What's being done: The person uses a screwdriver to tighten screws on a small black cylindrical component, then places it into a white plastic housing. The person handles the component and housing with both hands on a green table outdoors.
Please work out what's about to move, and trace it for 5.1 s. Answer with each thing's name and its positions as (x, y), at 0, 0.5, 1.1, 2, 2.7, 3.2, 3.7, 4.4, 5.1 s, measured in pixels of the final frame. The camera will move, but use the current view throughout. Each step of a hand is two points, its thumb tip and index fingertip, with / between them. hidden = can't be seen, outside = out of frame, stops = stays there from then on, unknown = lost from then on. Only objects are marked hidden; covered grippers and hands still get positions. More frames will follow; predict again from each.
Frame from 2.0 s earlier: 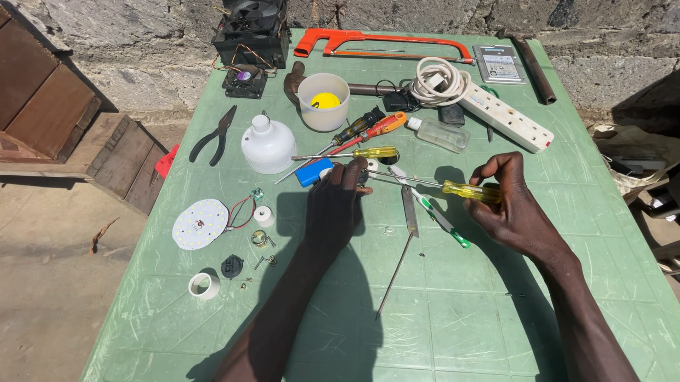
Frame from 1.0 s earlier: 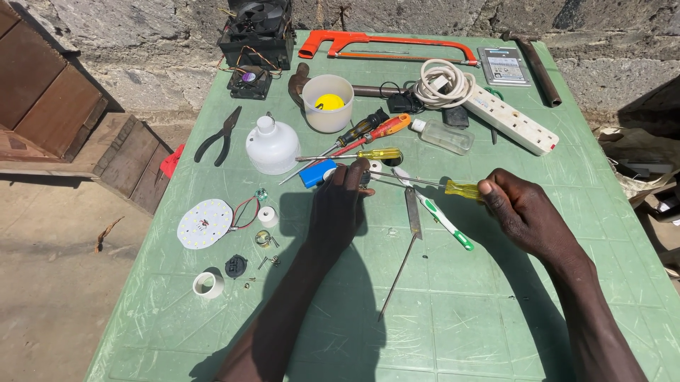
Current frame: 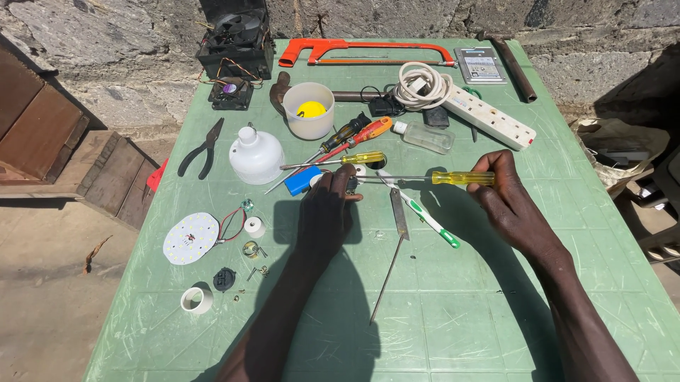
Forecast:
yellow-handled screwdriver: (425, 177) (428, 180) (424, 185) (422, 186) (424, 189) (424, 185) (424, 189) (429, 191) (435, 190)
right hand: (475, 184)/(476, 179) (473, 164)/(469, 158) (464, 183)/(466, 205) (458, 197)/(463, 202) (456, 189)/(473, 205) (459, 198)/(472, 188) (463, 178)/(464, 201) (453, 199)/(473, 207) (465, 202)/(476, 198)

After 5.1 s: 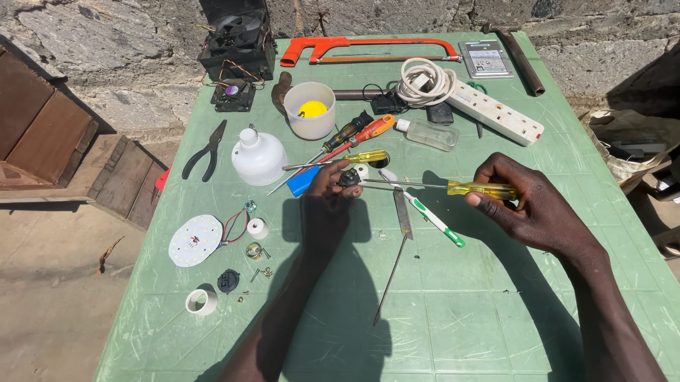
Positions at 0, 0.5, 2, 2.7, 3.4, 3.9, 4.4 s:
yellow-handled screwdriver: (439, 187) (432, 187) (427, 190) (428, 188) (429, 188) (426, 186) (422, 182)
right hand: (470, 198)/(481, 194) (462, 201)/(470, 196) (448, 209)/(463, 191) (456, 187)/(454, 201) (468, 173)/(456, 188) (476, 167)/(460, 194) (471, 169)/(470, 200)

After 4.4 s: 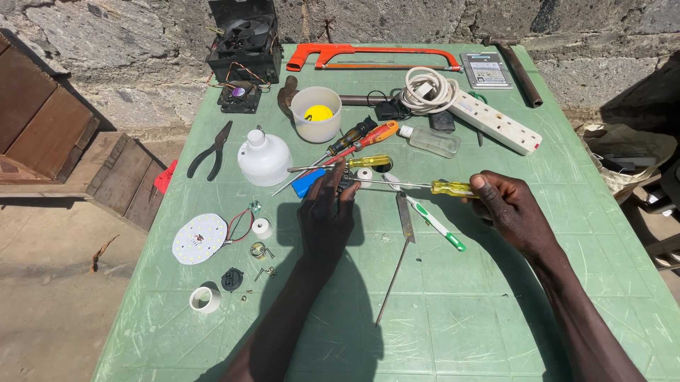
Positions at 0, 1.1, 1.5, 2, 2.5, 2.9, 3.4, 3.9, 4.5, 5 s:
yellow-handled screwdriver: (424, 186) (445, 195) (486, 177) (449, 206) (445, 209) (447, 209) (453, 210) (460, 217) (445, 200) (442, 196)
small black cylindrical component: (345, 184) (365, 195) (372, 207) (367, 214) (367, 217) (367, 217) (373, 223) (373, 232) (339, 214) (351, 209)
left hand: (356, 184)/(344, 158) (372, 199)/(365, 183) (386, 219)/(373, 198) (354, 214)/(377, 199) (354, 206)/(374, 209) (352, 206)/(375, 212) (360, 210)/(383, 224) (357, 216)/(382, 243) (325, 195)/(351, 212) (336, 185)/(360, 194)
right hand: (473, 175)/(471, 205) (497, 170)/(488, 224) (539, 178)/(524, 201) (496, 201)/(487, 203) (486, 213)/(482, 204) (479, 216)/(481, 203) (482, 223)/(487, 211) (487, 235)/(493, 223) (464, 218)/(472, 207) (467, 209)/(473, 205)

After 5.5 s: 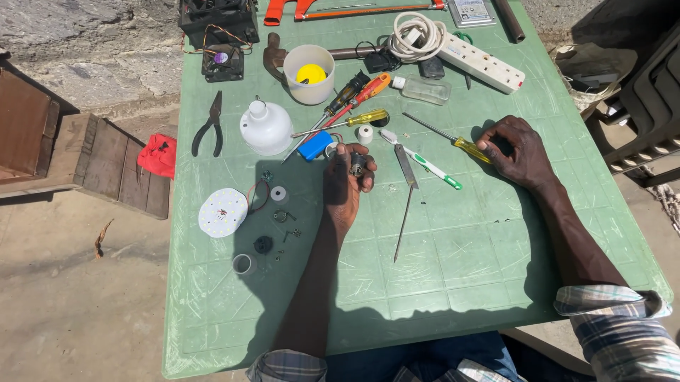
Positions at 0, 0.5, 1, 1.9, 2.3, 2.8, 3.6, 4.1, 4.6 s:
small black cylindrical component: (357, 166) (351, 153) (353, 154) (369, 150) (335, 152) (330, 153) (333, 148) (346, 149) (345, 152)
white plastic housing: (333, 151) (333, 151) (333, 151) (333, 151) hidden hidden (487, 130) (401, 169) (396, 165)
left hand: (338, 145)/(364, 150) (336, 136)/(356, 139) (334, 141)/(357, 140) (377, 152)/(377, 144) (320, 149)/(332, 134) (309, 152)/(325, 138) (325, 151)/(326, 137) (333, 146)/(342, 131) (329, 145)/(347, 142)
right hand: (478, 143)/(484, 140) (470, 128)/(473, 131) (472, 130)/(473, 136) (484, 108)/(482, 111) (364, 131)/(363, 125) (341, 162)/(334, 139) (495, 130)/(493, 117) (396, 181)/(408, 160) (387, 177)/(397, 169)

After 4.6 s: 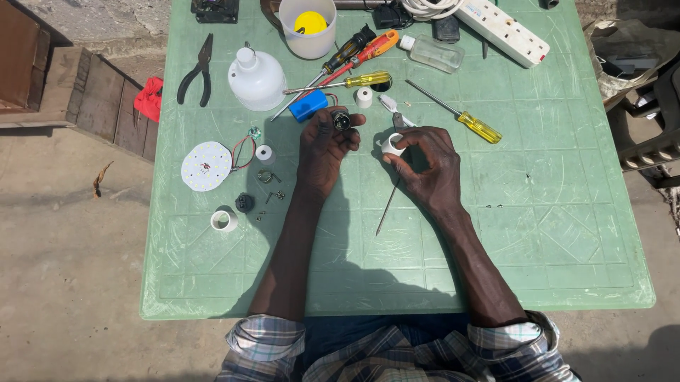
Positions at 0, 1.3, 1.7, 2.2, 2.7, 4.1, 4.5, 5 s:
small black cylindrical component: (341, 122) (343, 117) (352, 115) (366, 125) (375, 134) (374, 135) (374, 139) (378, 143)
left hand: (322, 112)/(344, 110) (334, 116)/(339, 100) (347, 120)/(347, 97) (363, 131)/(361, 108) (377, 140)/(375, 117) (379, 142)/(377, 121) (382, 147)/(378, 125) (383, 150)/(381, 128)
right hand: (384, 156)/(396, 148) (382, 142)/(387, 112) (391, 147)/(407, 124) (387, 148)/(404, 127) (388, 147)/(401, 126) (388, 147)/(399, 128) (386, 151)/(398, 124) (396, 145)/(400, 133)

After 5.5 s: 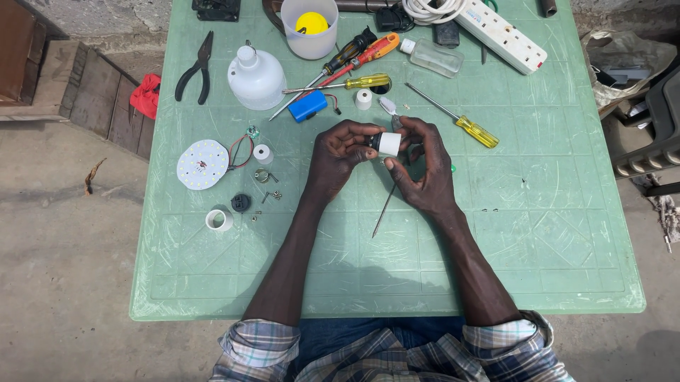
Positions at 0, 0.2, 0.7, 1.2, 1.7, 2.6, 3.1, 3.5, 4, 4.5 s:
small black cylindrical component: (375, 142) (376, 144) (379, 145) (377, 147) (377, 146) (378, 144) (388, 151) stops
left hand: (380, 150)/(379, 127) (382, 152)/(381, 128) (384, 153)/(384, 130) (384, 155)/(384, 132) (382, 154)/(382, 132) (381, 151)/(378, 145) (388, 164)/(395, 127) (389, 160)/(399, 132) (380, 161)/(402, 141) (382, 153)/(394, 128)
right hand: (386, 158)/(404, 120) (391, 156)/(400, 130) (396, 151)/(396, 139) (391, 155)/(396, 139) (385, 159)/(396, 135) (384, 155)/(399, 144) (377, 163)/(396, 134) (381, 160)/(396, 134) (379, 163)/(399, 143) (381, 158)/(402, 136)

